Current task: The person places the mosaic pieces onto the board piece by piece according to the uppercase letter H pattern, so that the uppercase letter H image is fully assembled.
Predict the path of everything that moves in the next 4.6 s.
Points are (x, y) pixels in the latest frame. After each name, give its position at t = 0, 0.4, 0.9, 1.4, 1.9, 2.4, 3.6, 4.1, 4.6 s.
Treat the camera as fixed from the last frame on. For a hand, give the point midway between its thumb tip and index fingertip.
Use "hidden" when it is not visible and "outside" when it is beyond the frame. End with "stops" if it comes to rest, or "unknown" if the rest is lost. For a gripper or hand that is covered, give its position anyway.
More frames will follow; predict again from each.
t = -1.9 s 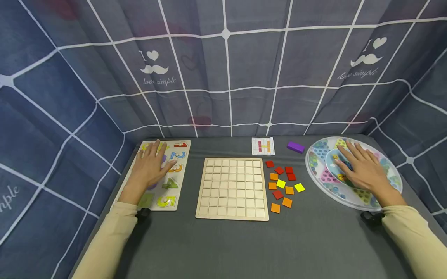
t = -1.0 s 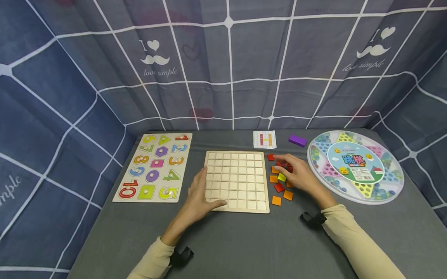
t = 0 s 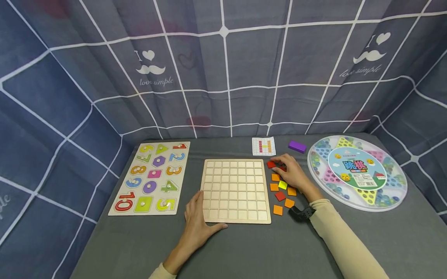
red square mosaic tile: (271, 164) (271, 164) (271, 165) (271, 165) (270, 166) (270, 165) (270, 166) (267, 163) (235, 161)
right hand: (271, 165) (272, 165) (271, 165) (271, 166) (271, 167) (271, 167) (271, 167) (268, 164) (235, 163)

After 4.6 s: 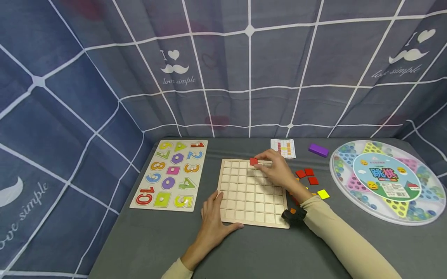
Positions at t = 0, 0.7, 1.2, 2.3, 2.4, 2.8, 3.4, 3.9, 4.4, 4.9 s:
red square mosaic tile: (254, 162) (243, 170) stops
right hand: (254, 164) (242, 172) (242, 173) (242, 173) (242, 173) (241, 173) (252, 172) (289, 195) (297, 203) (296, 203)

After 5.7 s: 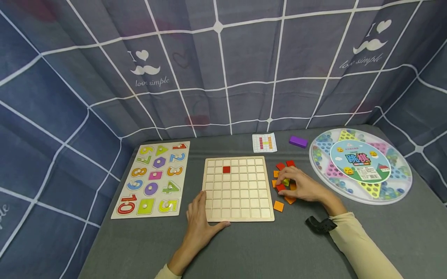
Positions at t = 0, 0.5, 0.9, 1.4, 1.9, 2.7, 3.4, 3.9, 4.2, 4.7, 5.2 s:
red square mosaic tile: (281, 188) (280, 186) (280, 187) (279, 187) (269, 187) (229, 173) (226, 175) stops
right hand: (277, 192) (277, 191) (276, 191) (275, 192) (265, 191) (225, 177) (221, 178) (223, 179) (223, 179) (223, 178) (237, 169)

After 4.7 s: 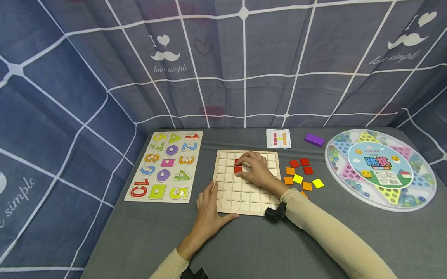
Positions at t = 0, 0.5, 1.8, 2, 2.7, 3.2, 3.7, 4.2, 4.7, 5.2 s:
red square mosaic tile: (294, 164) (294, 164) (295, 163) (295, 163) (296, 164) (295, 163) (295, 164) (294, 163) (258, 164) (238, 176)
right hand: (234, 171) (249, 164) (294, 163) (293, 163) (293, 163) (293, 163) (293, 163) (293, 161) (256, 165) (235, 177)

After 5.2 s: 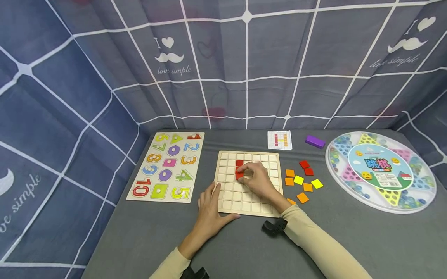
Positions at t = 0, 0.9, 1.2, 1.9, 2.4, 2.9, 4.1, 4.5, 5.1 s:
red square mosaic tile: (305, 164) (305, 164) (305, 164) (305, 164) (305, 164) (304, 164) (294, 165) stops
right hand: (236, 177) (235, 180) (235, 180) (236, 180) (250, 172) (295, 162) stops

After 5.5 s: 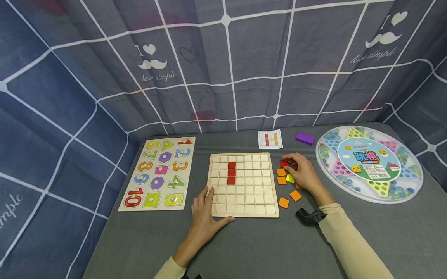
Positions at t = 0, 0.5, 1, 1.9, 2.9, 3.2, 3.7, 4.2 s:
red square mosaic tile: (284, 164) (284, 164) (268, 166) (231, 189) stops
right hand: (283, 163) (283, 164) (265, 168) (227, 190) (227, 192) (227, 192) (227, 192) (239, 187)

